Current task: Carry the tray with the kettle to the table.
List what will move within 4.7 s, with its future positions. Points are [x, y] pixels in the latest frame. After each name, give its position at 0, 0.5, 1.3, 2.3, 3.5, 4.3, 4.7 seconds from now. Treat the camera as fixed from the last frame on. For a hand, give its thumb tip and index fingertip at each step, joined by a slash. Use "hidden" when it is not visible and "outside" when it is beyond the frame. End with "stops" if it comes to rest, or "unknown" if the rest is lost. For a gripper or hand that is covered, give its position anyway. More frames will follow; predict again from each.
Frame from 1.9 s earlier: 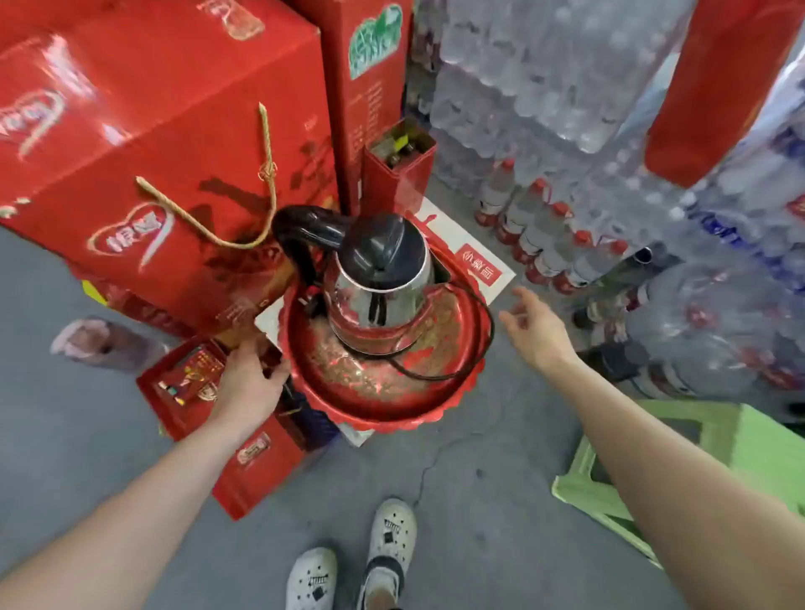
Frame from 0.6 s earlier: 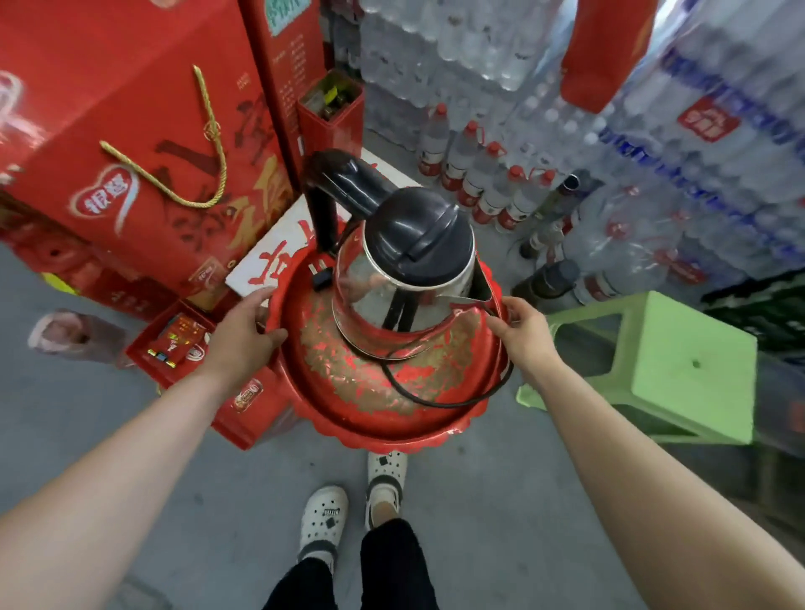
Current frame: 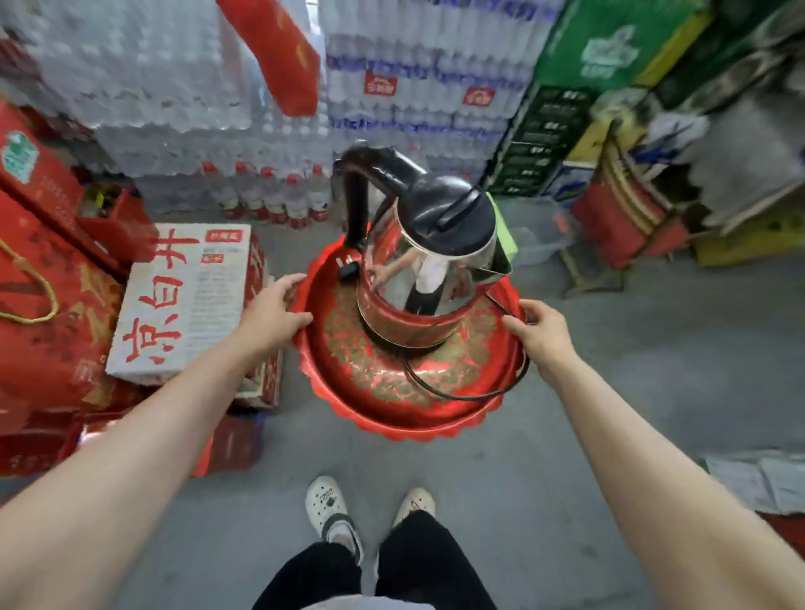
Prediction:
red scalloped round tray: [411, 337] [645, 384] outside outside outside outside outside
steel electric kettle with black handle: [424, 262] [715, 308] outside outside outside outside outside
black kettle base with cord: [409, 337] [638, 381] outside outside outside hidden hidden
left hand: [308, 320]/[307, 278] [558, 320]/[564, 283] outside outside outside outside outside
right hand: [501, 320]/[507, 304] [765, 413]/[768, 402] outside outside outside outside outside

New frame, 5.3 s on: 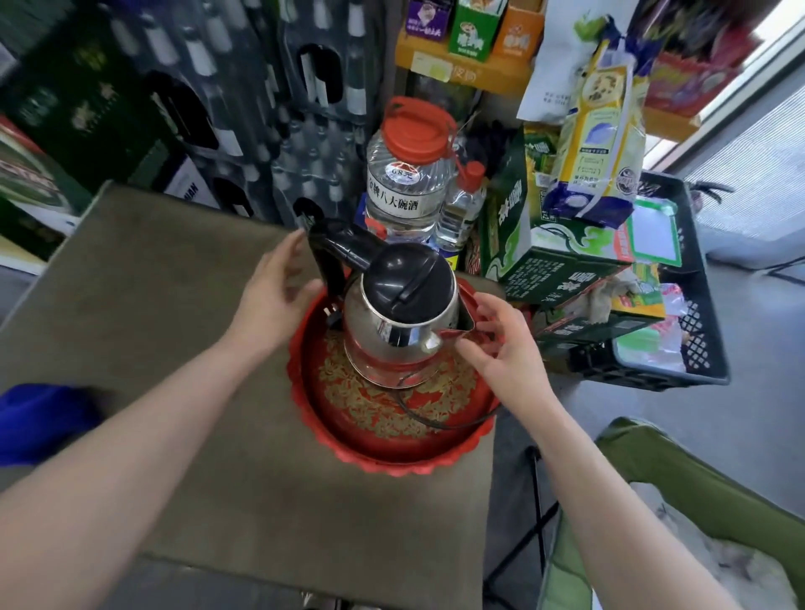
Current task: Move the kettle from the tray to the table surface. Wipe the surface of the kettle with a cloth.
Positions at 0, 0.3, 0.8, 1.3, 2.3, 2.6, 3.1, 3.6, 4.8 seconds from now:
steel electric kettle with black handle: [399, 311] [397, 312] [365, 308] [5, 355] [67, 250] [73, 270] [83, 297] [94, 303] [94, 303]
blue cloth: [45, 423] [45, 423] [45, 423] [45, 423] [45, 423] [45, 423] [45, 423] [43, 415] outside
left hand: [320, 283]/[304, 231] [320, 269]/[318, 240] [257, 305]/[239, 268] outside [8, 205]/[26, 178] [60, 209]/[81, 189] [92, 219]/[117, 203] [35, 326]/[67, 326] outside
right hand: [459, 342]/[473, 295] [437, 336]/[453, 289] [439, 276]/[423, 282] [101, 314]/[77, 316] [103, 267]/[138, 244] [65, 306]/[118, 290] [74, 342]/[125, 333] [41, 417]/[36, 440] outside

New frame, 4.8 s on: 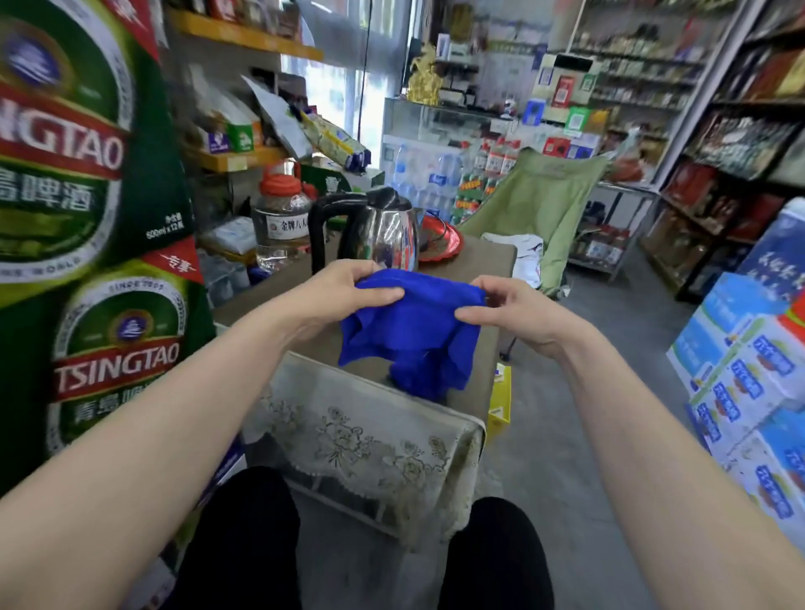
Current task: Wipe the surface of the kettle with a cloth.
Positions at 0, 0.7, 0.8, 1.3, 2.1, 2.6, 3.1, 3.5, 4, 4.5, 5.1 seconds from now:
steel electric kettle with black handle: [381, 239] [381, 239] [381, 239] [381, 239] [381, 239] [381, 239] [381, 239] [381, 239] [381, 239] [377, 253] [383, 270]
blue cloth: [415, 327] [424, 293] [423, 279] [431, 238] [414, 298] [410, 258] [410, 263] [407, 262] [422, 289] [426, 279] [451, 274]
left hand: [399, 295]/[396, 293] [406, 234]/[425, 208] [410, 218]/[430, 178] [425, 169]/[436, 190] [392, 241]/[365, 228] [396, 210]/[395, 213] [438, 195]/[430, 203] [391, 196]/[395, 181] [423, 259]/[420, 269] [354, 212]/[339, 174] [348, 225]/[339, 201]
right hand: [457, 318]/[462, 310] [422, 230]/[420, 234] [430, 210]/[434, 213] [465, 133]/[467, 135] [435, 238]/[435, 225] [448, 206]/[448, 218] [442, 181]/[422, 204] [408, 278]/[408, 262] [412, 262]/[405, 257] [419, 257]/[427, 261] [453, 253]/[466, 246]

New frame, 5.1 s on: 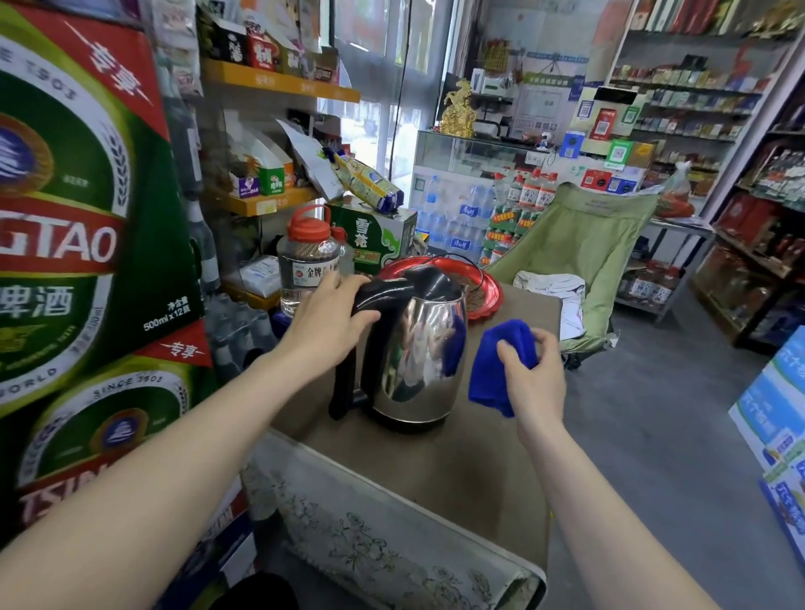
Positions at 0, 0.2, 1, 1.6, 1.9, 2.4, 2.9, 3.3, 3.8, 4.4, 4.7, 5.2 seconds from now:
steel electric kettle with black handle: [416, 346] [415, 356] [403, 367] [395, 376] [394, 371] [403, 372] [402, 368] [402, 374] [401, 366] [400, 367] [398, 370] [420, 360]
blue cloth: [501, 365] [471, 341] [411, 357] [420, 339] [413, 371] [470, 334] [435, 363] [457, 351] [465, 335] [463, 342] [447, 407] [471, 346]
left hand: [379, 307]/[369, 276] [395, 322]/[378, 275] [388, 318]/[388, 283] [388, 318]/[386, 283] [388, 318]/[386, 284] [389, 318]/[388, 282] [388, 317]/[388, 282] [386, 320]/[386, 285] [358, 319]/[381, 273] [369, 319]/[410, 273] [371, 321]/[410, 276] [381, 322]/[411, 276]
right hand: [504, 340]/[519, 330] [469, 328]/[486, 308] [409, 374]/[395, 353] [429, 355]/[415, 330] [423, 389]/[409, 364] [473, 321]/[484, 293] [435, 393]/[430, 357] [456, 354]/[464, 325] [462, 333]/[469, 306] [466, 329]/[474, 307] [447, 404]/[460, 381] [474, 324]/[479, 311]

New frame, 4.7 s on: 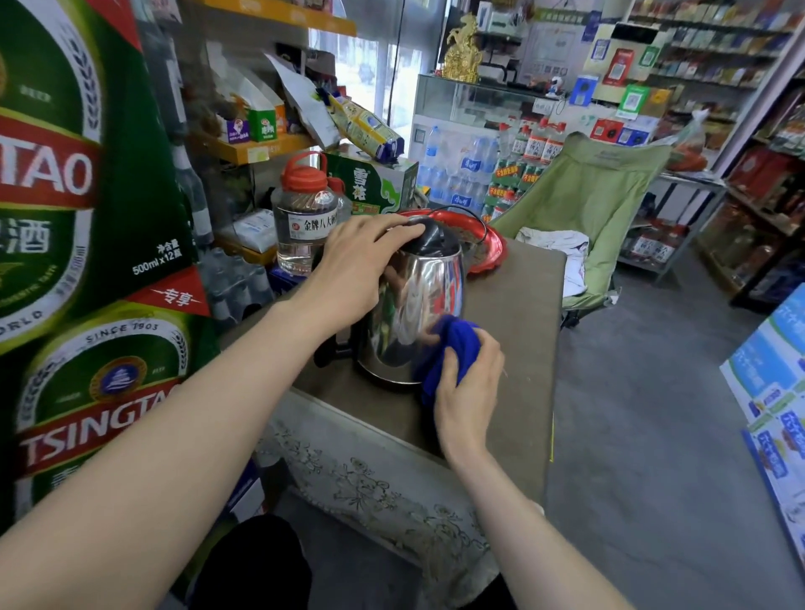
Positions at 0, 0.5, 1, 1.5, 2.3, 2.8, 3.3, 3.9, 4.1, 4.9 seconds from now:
steel electric kettle with black handle: [409, 304] [414, 304] [410, 306] [410, 310] [396, 307] [385, 299] [380, 294] stops
blue cloth: [452, 356] [477, 295] [482, 309] [453, 334] [447, 277] [418, 313] [409, 327] [431, 322] [439, 287] [420, 327]
left hand: [373, 267]/[415, 220] [385, 269]/[416, 218] [398, 282]/[413, 219] [445, 288]/[424, 213] [397, 274]/[398, 210] [376, 246]/[385, 198] [373, 257]/[370, 208] [398, 260]/[393, 196] stops
right hand: [452, 353]/[465, 331] [480, 273]/[485, 260] [485, 285]/[476, 266] [452, 319]/[449, 291] [438, 288]/[440, 253] [423, 346]/[407, 308] [392, 359]/[374, 342] [437, 299]/[447, 274] [442, 264]/[445, 247] [425, 324]/[436, 286]

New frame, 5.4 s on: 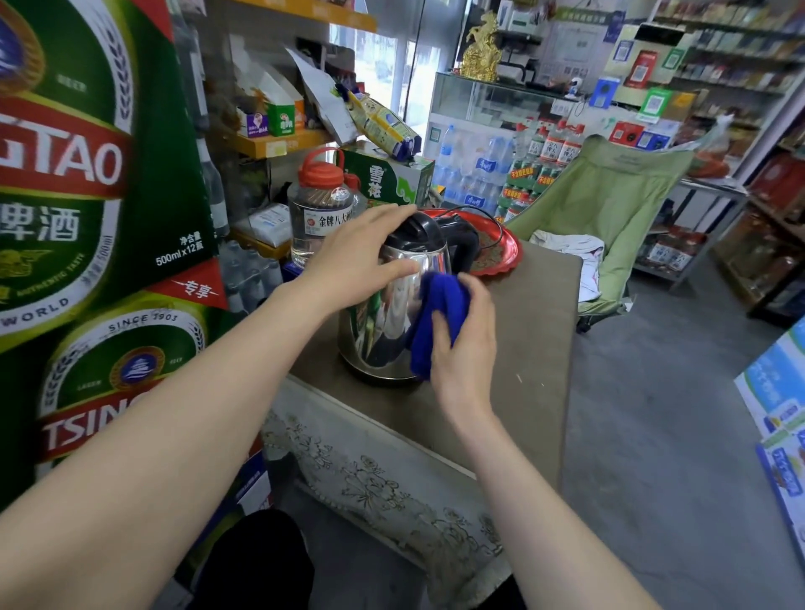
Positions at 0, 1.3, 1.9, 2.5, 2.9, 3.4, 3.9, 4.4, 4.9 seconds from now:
steel electric kettle with black handle: [395, 298] [407, 306] [421, 312] [427, 311] [437, 313] [462, 305] [455, 305] stops
blue cloth: [439, 318] [462, 319] [479, 340] [486, 328] [479, 356] [533, 309] [521, 290] [506, 301] [493, 269]
left hand: [420, 261]/[414, 196] [440, 266]/[426, 202] [461, 305]/[435, 208] [449, 299]/[444, 211] [464, 298]/[452, 213] [481, 261]/[477, 212] [475, 269]/[462, 213] [430, 266]/[433, 226] [429, 274]/[431, 232]
right hand: [442, 315]/[459, 278] [467, 310]/[477, 282] [484, 328]/[502, 300] [490, 312]/[501, 290] [478, 337]/[499, 319] [531, 276]/[544, 264] [519, 283]/[534, 258] [515, 292]/[520, 267] [479, 287]/[484, 259]

